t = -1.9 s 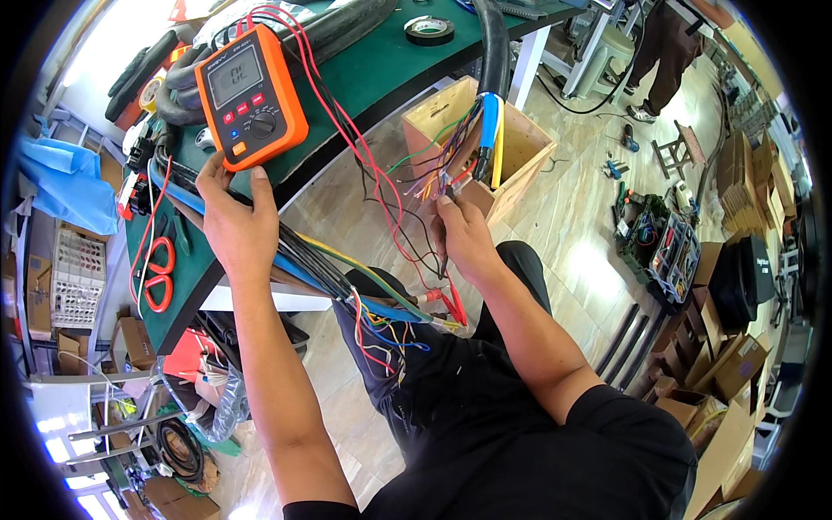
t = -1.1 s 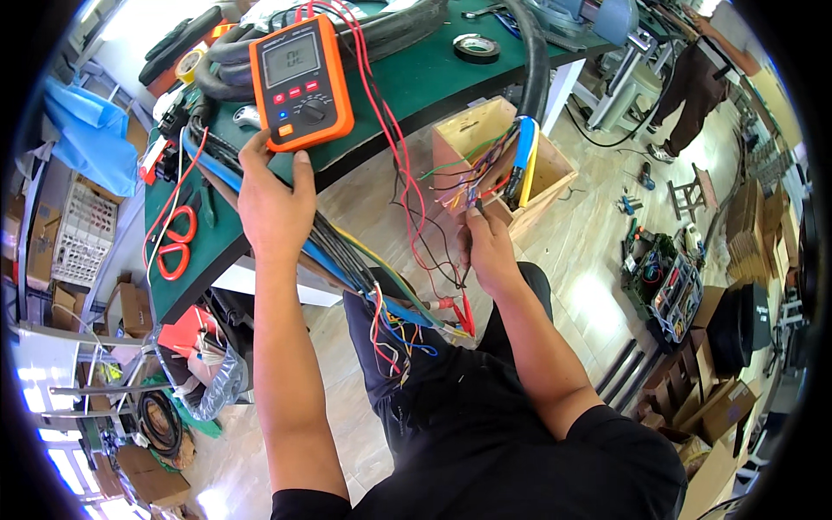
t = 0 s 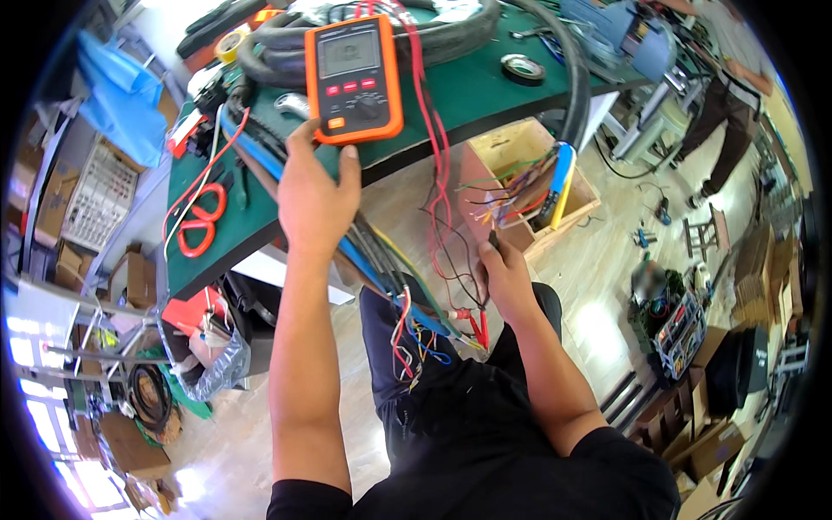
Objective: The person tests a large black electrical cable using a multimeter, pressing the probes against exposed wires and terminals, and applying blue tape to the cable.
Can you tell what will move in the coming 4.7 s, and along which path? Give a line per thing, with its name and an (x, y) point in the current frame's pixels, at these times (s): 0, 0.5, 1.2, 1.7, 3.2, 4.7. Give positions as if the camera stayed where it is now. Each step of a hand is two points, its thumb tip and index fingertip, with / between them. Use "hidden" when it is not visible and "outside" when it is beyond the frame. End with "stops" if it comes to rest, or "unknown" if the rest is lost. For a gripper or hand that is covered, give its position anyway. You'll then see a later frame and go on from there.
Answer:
black test lead clip: (493, 240) (519, 247) (495, 53) (466, 91) stops
left hand: (352, 148)/(317, 122) (354, 148)/(321, 121) (351, 146)/(324, 121) (352, 145)/(329, 122) (232, 186)/(220, 179) (533, 335)/(522, 293)
right hand: (487, 244)/(480, 255) (500, 253)/(488, 240) (505, 18)/(489, 35) (490, 78)/(482, 70) (570, 306)/(560, 303) (510, 339)/(528, 299)

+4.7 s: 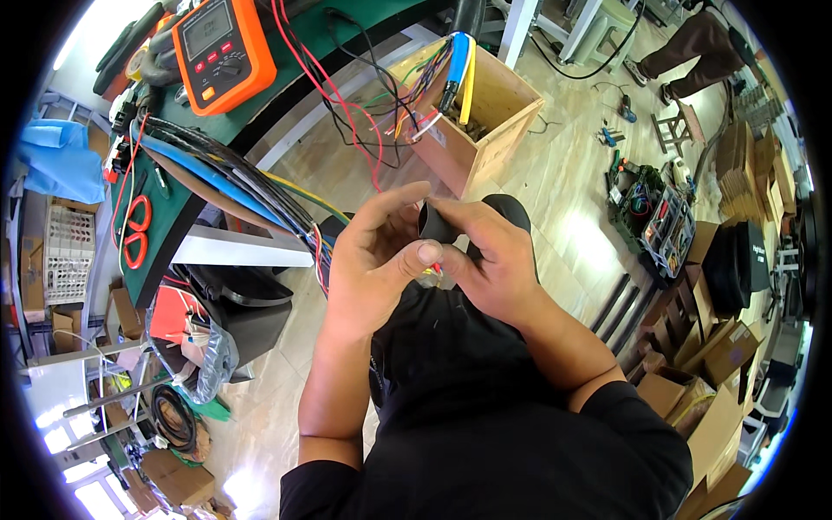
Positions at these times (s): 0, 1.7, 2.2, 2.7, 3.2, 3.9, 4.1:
thick black multicore cable: (469, 13) (508, 8) (507, 8) (487, 5) (482, 7) (470, 3) (470, 3)
black heat-shrink sleeve: (437, 224) (437, 121) (444, 101) (455, 56) (461, 48) stops
left hand: (441, 242)/(421, 197) (444, 105)/(428, 110) (449, 107)/(426, 105) (462, 62)/(440, 65) (465, 62)/(443, 78) (124, 192)/(127, 199) (138, 208)/(140, 204)
right hand: (430, 253)/(434, 203) (464, 251)/(459, 246) (468, 255)/(463, 251) (471, 256)/(467, 252) (480, 261)/(476, 256) (489, 241)/(481, 237) (474, 225)/(466, 222)

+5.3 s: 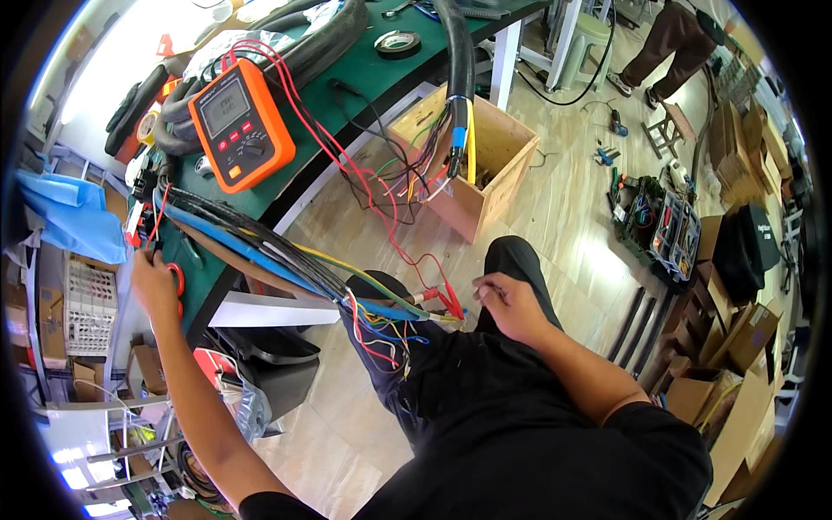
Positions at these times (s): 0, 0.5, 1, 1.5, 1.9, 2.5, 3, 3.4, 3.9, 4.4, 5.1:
black heat-shrink sleeve: (148, 250) (398, 211) (461, 242) (451, 240) (463, 243) (416, 194) (414, 190) (414, 189) (436, 163) (436, 151) (440, 133)
left hand: (154, 254)/(148, 255) (389, 216)/(397, 206) (472, 247)/(464, 224) (462, 256)/(448, 223) (465, 259)/(459, 228) (419, 196)/(419, 198) (420, 190)/(418, 190) (420, 191)/(413, 190) (437, 175)/(428, 169) (450, 151)/(442, 148) (447, 138)/(449, 136)
right hand: (484, 289)/(478, 284) (495, 207)/(482, 199) (479, 236)/(469, 214) (479, 224)/(464, 219) (485, 227)/(478, 239) (490, 252)/(483, 259) (500, 274)/(496, 283) (503, 282)/(498, 290) (511, 288)/(507, 295) (519, 293)/(514, 297) (510, 297)/(506, 302)

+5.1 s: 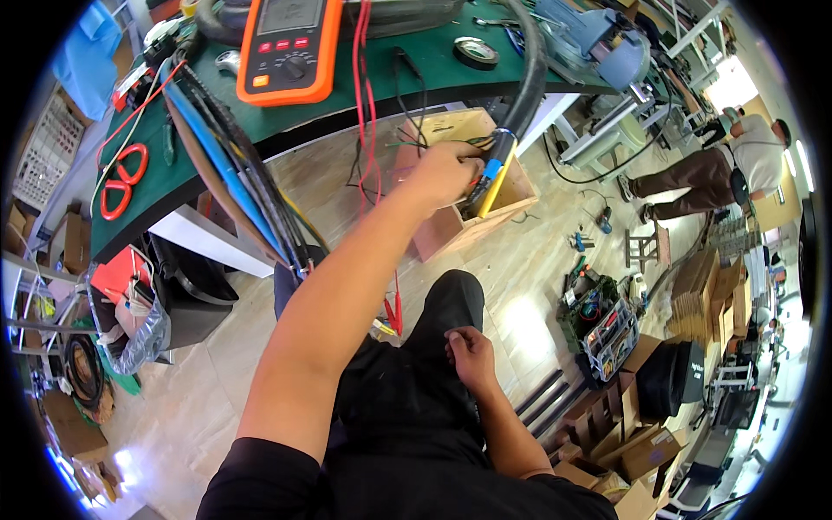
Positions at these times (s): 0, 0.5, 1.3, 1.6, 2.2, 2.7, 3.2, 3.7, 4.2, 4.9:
left hand: (480, 165)/(481, 164) (342, 204)/(350, 191) (132, 244)/(144, 237) (160, 243)/(173, 239) (305, 283)/(306, 274) (350, 270)/(348, 246) (163, 211)/(150, 193) (86, 197)/(87, 191) (109, 158)/(102, 156) (108, 168)/(110, 174)
right hand: (454, 334)/(447, 337) (487, 261)/(472, 255) (533, 207)/(515, 206) (519, 227)/(499, 226) (512, 278)/(497, 276) (520, 310)/(509, 308) (508, 287)/(498, 284) (496, 278)/(485, 276) (460, 264)/(450, 259) (351, 245)/(344, 235)

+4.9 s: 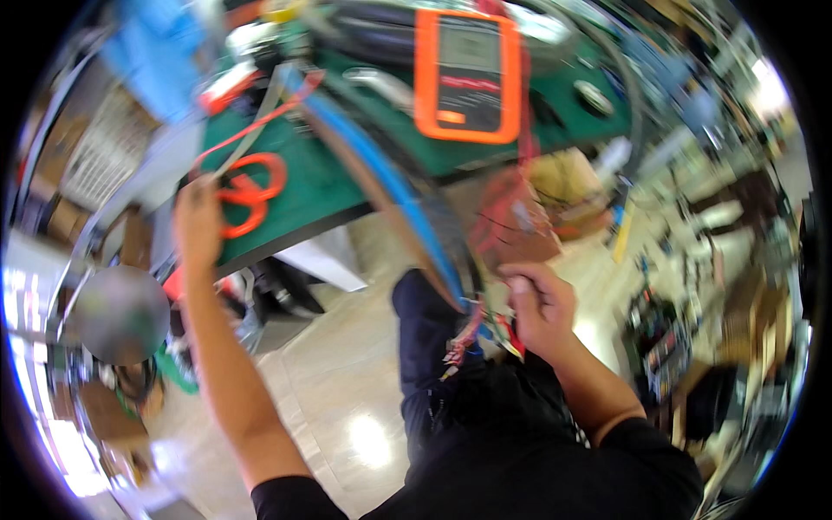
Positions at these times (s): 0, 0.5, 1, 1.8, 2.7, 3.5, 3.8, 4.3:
left hand: (210, 177)/(208, 183) (197, 173)/(193, 176) (199, 173)/(194, 176) (209, 169)/(203, 175) (208, 169)/(201, 176) (187, 166)/(180, 171) (189, 168)/(184, 175) (191, 171)/(186, 178)
right hand: (517, 281)/(508, 271) (572, 313)/(566, 308) (586, 300)/(580, 292) (569, 305)/(561, 299) (561, 316)/(554, 312) (518, 329)/(507, 340) stops

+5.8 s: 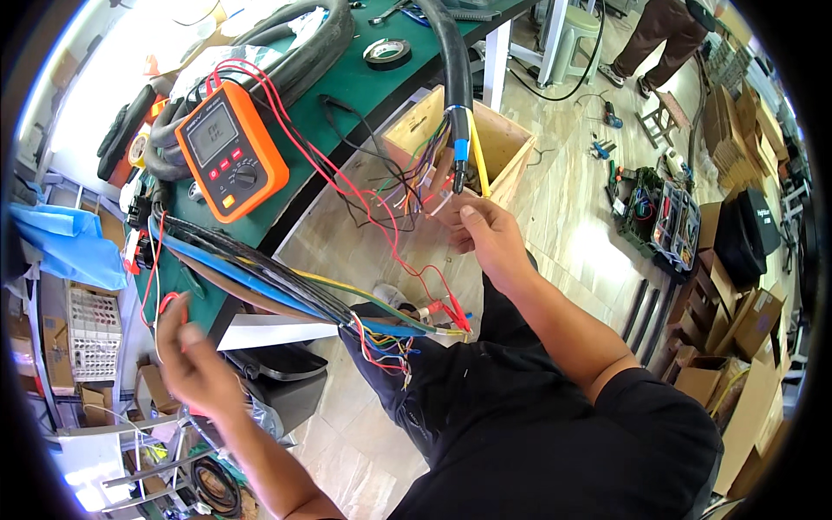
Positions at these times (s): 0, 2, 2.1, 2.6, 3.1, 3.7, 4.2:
left hand: (187, 323)/(183, 303) (439, 166)/(429, 146) (450, 172)/(444, 149) (452, 203)/(448, 196) (417, 191)/(406, 181) (421, 173)/(421, 173) (432, 180)/(417, 180)
right hand: (467, 209)/(451, 203) (461, 183)/(444, 190) (468, 191)/(451, 198) (508, 241)/(493, 238) (530, 260)/(518, 258) (526, 271)/(517, 271) (526, 271)/(517, 271)

